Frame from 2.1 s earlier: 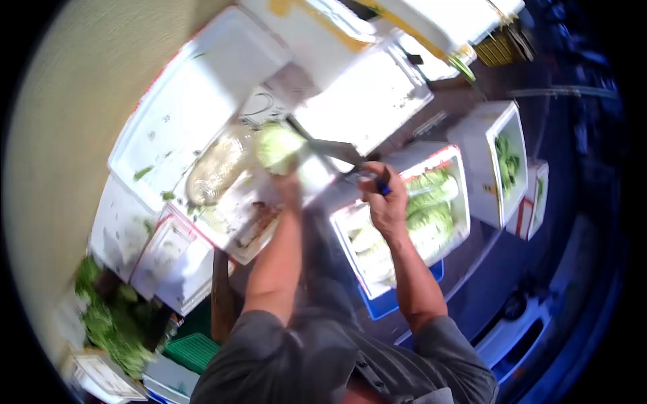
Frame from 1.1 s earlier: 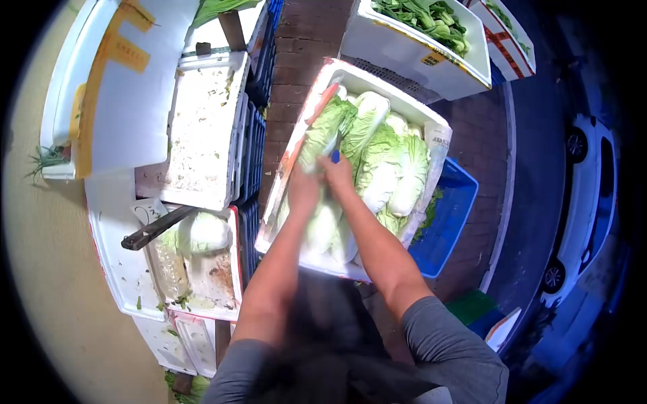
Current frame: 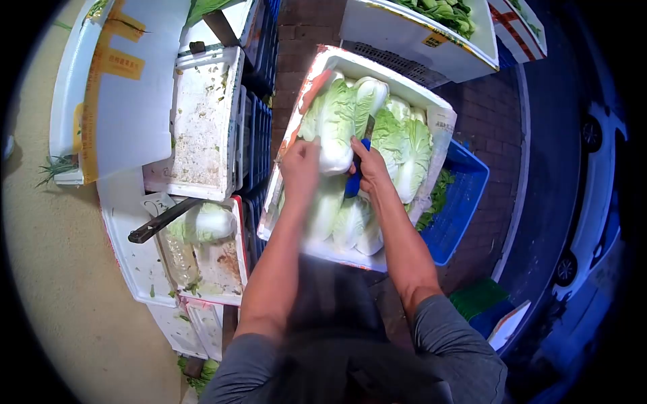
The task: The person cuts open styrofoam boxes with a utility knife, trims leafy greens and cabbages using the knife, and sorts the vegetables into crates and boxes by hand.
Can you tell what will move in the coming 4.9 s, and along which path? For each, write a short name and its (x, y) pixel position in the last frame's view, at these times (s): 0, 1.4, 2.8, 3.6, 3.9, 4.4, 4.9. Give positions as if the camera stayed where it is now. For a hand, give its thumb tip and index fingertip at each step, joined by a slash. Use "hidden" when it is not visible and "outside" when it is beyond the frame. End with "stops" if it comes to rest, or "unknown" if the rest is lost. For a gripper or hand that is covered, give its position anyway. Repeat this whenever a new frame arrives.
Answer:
blue-handled knife: (359, 162) (373, 220) (390, 187) (405, 230) (410, 238) (419, 246) (446, 246)
slim napa cabbage: (334, 125) (223, 285) (208, 251) stops
large napa cabbage: (387, 147) (387, 147) (381, 151) (361, 157) (379, 169) (399, 183) (423, 180)
left hand: (319, 142)/(316, 151) (231, 302)/(239, 283) (378, 178)/(353, 157) (350, 149)/(368, 150) (370, 162)/(389, 160) (394, 183)/(408, 180) (417, 176)/(430, 174)
right hand: (353, 139)/(350, 150) (373, 198)/(363, 202) (378, 193)/(380, 194) (414, 218)/(405, 207) (403, 242)/(412, 232) (411, 247)/(441, 224) (437, 247)/(469, 220)

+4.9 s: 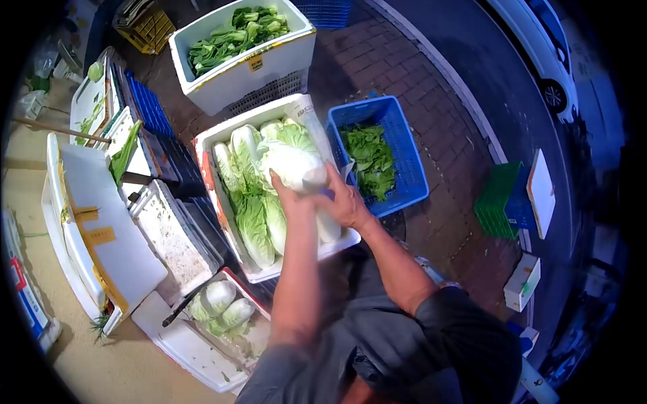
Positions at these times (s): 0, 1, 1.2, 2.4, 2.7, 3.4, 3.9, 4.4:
blue-handled knife: (328, 192) (367, 162) (373, 161) hidden hidden (412, 206) (367, 185) (332, 207)
large napa cabbage: (294, 165) (329, 143) (337, 142) (361, 147) (369, 147) (341, 154) (255, 285) (210, 331)
left hand: (268, 171)/(288, 159) (306, 141)/(325, 134) (317, 138)/(336, 132) (351, 132)/(367, 135) (364, 133)/(378, 136) (320, 169)/(333, 161) (259, 321)/(256, 294) (216, 344)/(216, 330)
right hand: (317, 199)/(330, 161) (361, 168)/(364, 140) (367, 169)/(371, 140) (385, 172)/(383, 141) (397, 167)/(391, 146) (399, 187)/(399, 187) (357, 183)/(361, 186) (320, 212)/(326, 211)

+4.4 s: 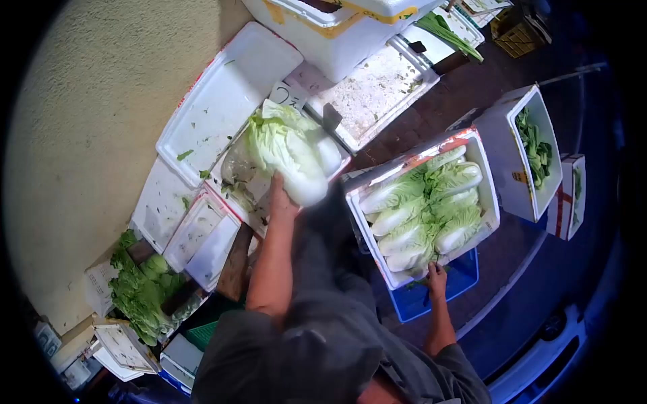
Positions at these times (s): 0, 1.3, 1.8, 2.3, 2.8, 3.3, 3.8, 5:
blue-handled knife: (435, 273) (452, 258) (452, 255) (467, 265) (466, 268) (473, 285) (476, 300) (413, 322)
large napa cabbage: (287, 155) (307, 139) stops
light green napa cabbage: (459, 228) (459, 228) (463, 221) (470, 224) (465, 235) (467, 246) (470, 258) (478, 272)
left hand: (278, 170)/(286, 161) (410, 208)/(404, 198) (460, 241)/(452, 221) (479, 214)/(477, 221) (472, 224)/(477, 234) (474, 236)/(477, 247) (478, 248)/(478, 259) (481, 268)/(481, 273)
right hand: (431, 263)/(428, 266) (447, 254)/(446, 256) (449, 249)/(446, 250) (465, 264)/(474, 259) (461, 266)/(480, 257) (464, 276)/(485, 270) (469, 289)/(486, 284) (437, 312)/(431, 309)

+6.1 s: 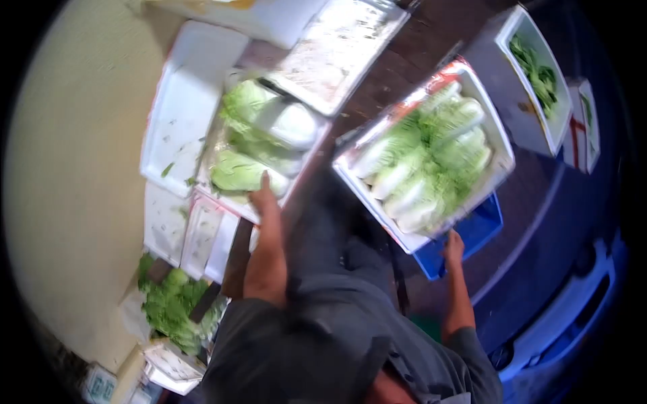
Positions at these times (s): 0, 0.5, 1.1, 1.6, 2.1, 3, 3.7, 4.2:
blue-handled knife: (447, 252) (439, 239) (438, 226) (404, 211) (366, 204) (379, 196) (410, 201) (429, 233)
leafy green napa cabbage: (386, 149) (386, 149) (386, 149) (386, 149) (393, 146) (399, 144) (409, 152) (421, 172)
left hand: (265, 173)/(255, 184) (266, 174)/(256, 179) (264, 203)/(249, 203) (377, 173)/(366, 159) (377, 166)/(368, 154) (394, 162)/(388, 151) (397, 146)/(395, 147) (398, 160)/(416, 163)
right hand: (451, 230)/(446, 233) (440, 228)/(434, 236) (431, 219)/(432, 220) (405, 186)/(402, 185) (372, 169)/(373, 175) (396, 167)/(389, 172) (419, 166)/(412, 174) (448, 205)/(434, 202)

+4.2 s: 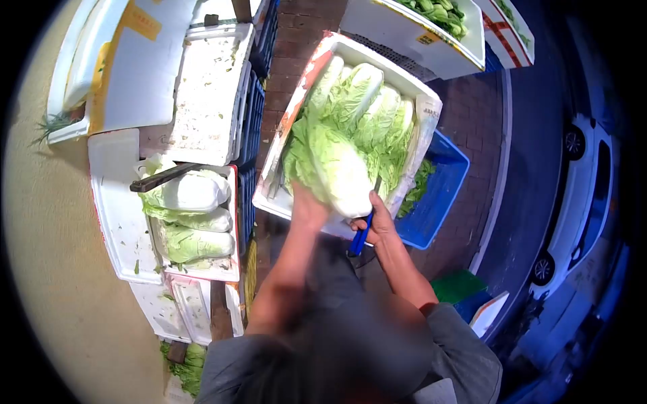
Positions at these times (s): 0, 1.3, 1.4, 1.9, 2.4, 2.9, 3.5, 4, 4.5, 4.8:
blue-handled knife: (364, 227) (410, 220) (411, 220) (422, 216) (424, 215) (434, 215) (429, 251) (418, 238) (399, 245) (387, 243)
leafy green napa cabbage: (332, 170) (371, 170) (373, 171) (375, 172) (377, 171) (390, 177) (254, 225) (196, 273) (199, 258) (195, 263)
left hand: (290, 177)/(320, 166) (351, 154)/(370, 153) (354, 155)/(374, 155) (361, 155)/(381, 157) (365, 155)/(384, 158) (377, 155)/(397, 159) (249, 254)/(251, 236) (196, 276)/(191, 285) (199, 260)/(192, 273) (215, 273)/(207, 280)
right hand: (370, 191)/(355, 194) (398, 223)/(424, 188) (399, 223)/(424, 188) (413, 219)/(431, 191) (415, 218)/(432, 193) (438, 219)/(447, 203) (444, 220)/(429, 233) (416, 207)/(411, 217) (393, 220)/(391, 225) (375, 214)/(377, 215)

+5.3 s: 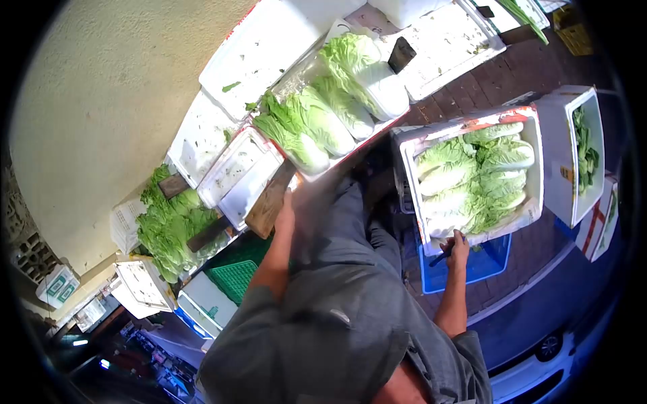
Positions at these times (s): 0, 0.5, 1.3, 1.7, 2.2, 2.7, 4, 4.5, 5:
blue-handled knife: (445, 251) (443, 245) (431, 248) (429, 251) (421, 229) (426, 221) (497, 252) (506, 270) hidden
small napa cabbage: (447, 177) (447, 177) (454, 174) (453, 174) (452, 174) (457, 169) (498, 205) (510, 232) (518, 258)
brown wooden plank: (271, 200) (250, 178) (293, 184) (293, 184) (293, 184) (293, 184) (293, 184) (293, 184) hidden
left hand: (289, 191)/(282, 191) (268, 175)/(267, 173) (449, 193)/(437, 167) (447, 192)/(434, 171) (446, 192)/(434, 172) (457, 182)/(443, 158) (509, 199)/(511, 213) (521, 231)/(520, 241) (529, 258)/(524, 269)
right hand: (457, 230)/(455, 232) (452, 227)/(450, 227) (443, 230)/(439, 231) (442, 234)/(437, 234) (441, 216)/(438, 216) (446, 202)/(436, 205) (497, 248)/(513, 241) (505, 264)/(521, 265) (507, 287)/(517, 285)

